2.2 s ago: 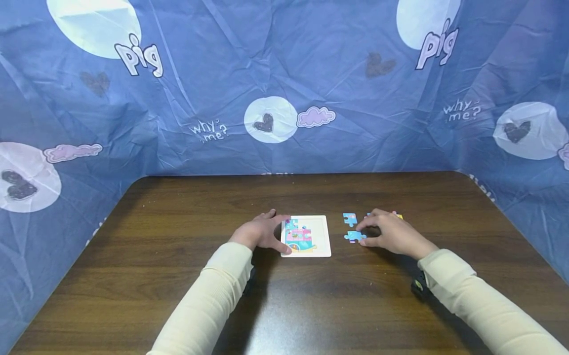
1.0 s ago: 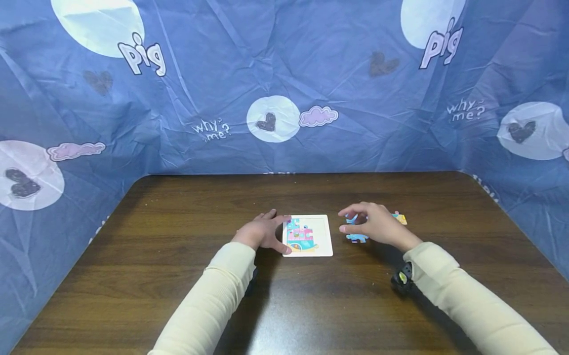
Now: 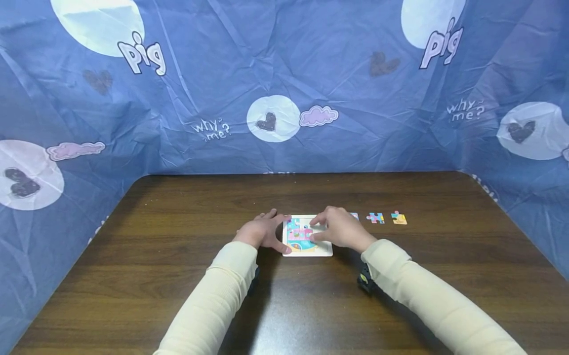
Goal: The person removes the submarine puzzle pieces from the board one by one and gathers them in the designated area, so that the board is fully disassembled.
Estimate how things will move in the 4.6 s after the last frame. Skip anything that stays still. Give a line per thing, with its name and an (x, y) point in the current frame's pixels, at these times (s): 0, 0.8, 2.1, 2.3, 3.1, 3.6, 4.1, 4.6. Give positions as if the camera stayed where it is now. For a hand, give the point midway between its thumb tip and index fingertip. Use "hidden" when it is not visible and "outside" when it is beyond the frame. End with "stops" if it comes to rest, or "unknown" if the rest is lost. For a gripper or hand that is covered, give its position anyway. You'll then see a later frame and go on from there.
pink puzzle piece: (306, 234) (305, 234) (305, 232) (306, 231) (324, 225) (350, 223) (374, 226) (385, 234)
right hand: (307, 229) (306, 232) (307, 232) (307, 230) (322, 224) (346, 222) (369, 225) (379, 233)

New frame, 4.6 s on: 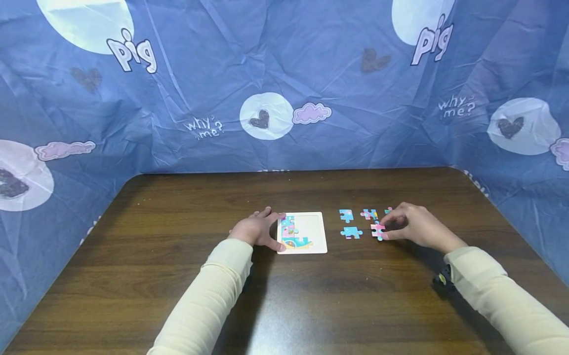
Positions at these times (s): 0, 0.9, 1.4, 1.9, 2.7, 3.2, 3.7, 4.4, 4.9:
right hand: (372, 229) (371, 231) (359, 223) (336, 222) (308, 232) (302, 239) stops

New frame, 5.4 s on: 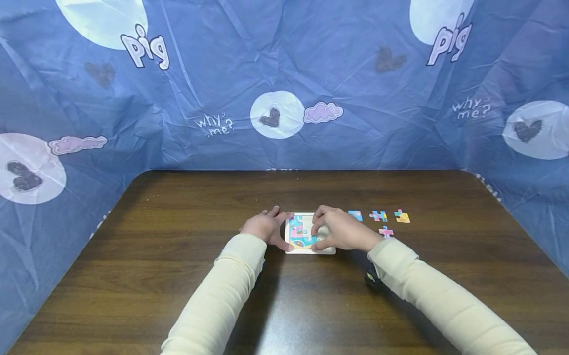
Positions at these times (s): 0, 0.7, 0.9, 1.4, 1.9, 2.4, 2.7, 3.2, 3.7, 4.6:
teal and yellow puzzle piece: (309, 242) (319, 238) (327, 236) (348, 229) (376, 227) (404, 229) (410, 232) (410, 236) (410, 236) hidden
right hand: (309, 242) (319, 238) (324, 235) (345, 227) (371, 224) (397, 227) (403, 230) (403, 235) (403, 234) (364, 220)

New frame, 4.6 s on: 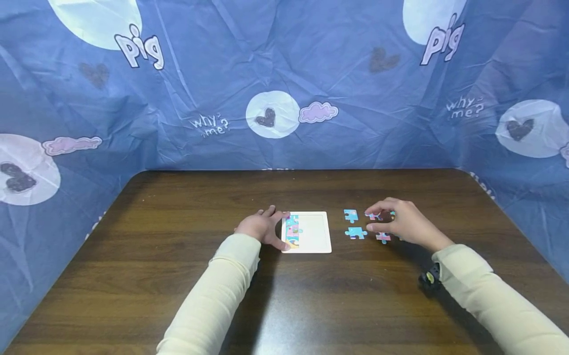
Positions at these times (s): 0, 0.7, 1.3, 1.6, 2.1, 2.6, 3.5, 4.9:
blue corner puzzle piece with pink spot: (293, 220) (293, 220) (293, 220) (293, 220) (292, 220) (293, 221) (299, 222) (325, 216)
right hand: (360, 219) (327, 219) (303, 222) (296, 224) (292, 224) (292, 225) (300, 221) (324, 216)

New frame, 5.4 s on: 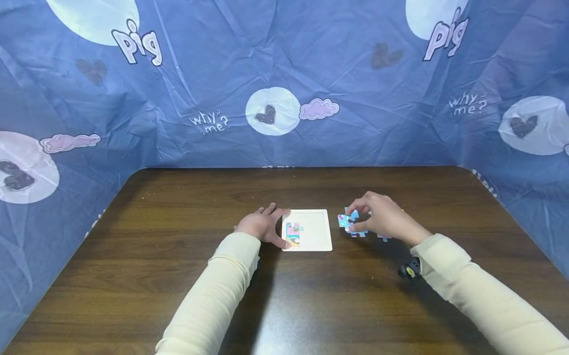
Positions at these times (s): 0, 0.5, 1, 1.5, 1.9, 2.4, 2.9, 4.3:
blue corner puzzle piece with pink spot: (345, 222) (358, 235) (359, 246) stops
right hand: (341, 221) (354, 234) (355, 246) (355, 247) (353, 235) (334, 223) (311, 221) (292, 225)

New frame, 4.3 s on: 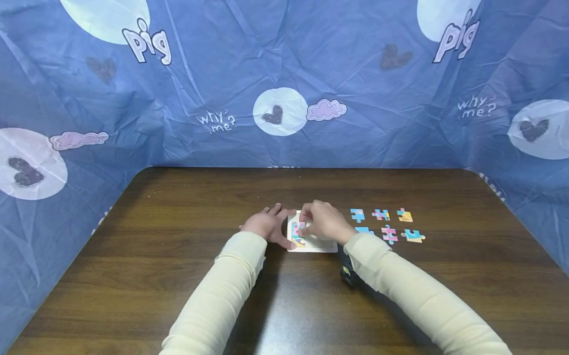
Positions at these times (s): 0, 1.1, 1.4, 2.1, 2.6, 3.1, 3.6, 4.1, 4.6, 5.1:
pink and blue edge puzzle piece: (299, 229) (304, 223) (303, 227) (309, 228) (311, 229) (320, 225) (341, 222) (363, 227) (384, 234) (393, 247)
right hand: (297, 226) (305, 218) (308, 223) (309, 226) (310, 227) (320, 223) (338, 221) (360, 225) (378, 233) (387, 245)

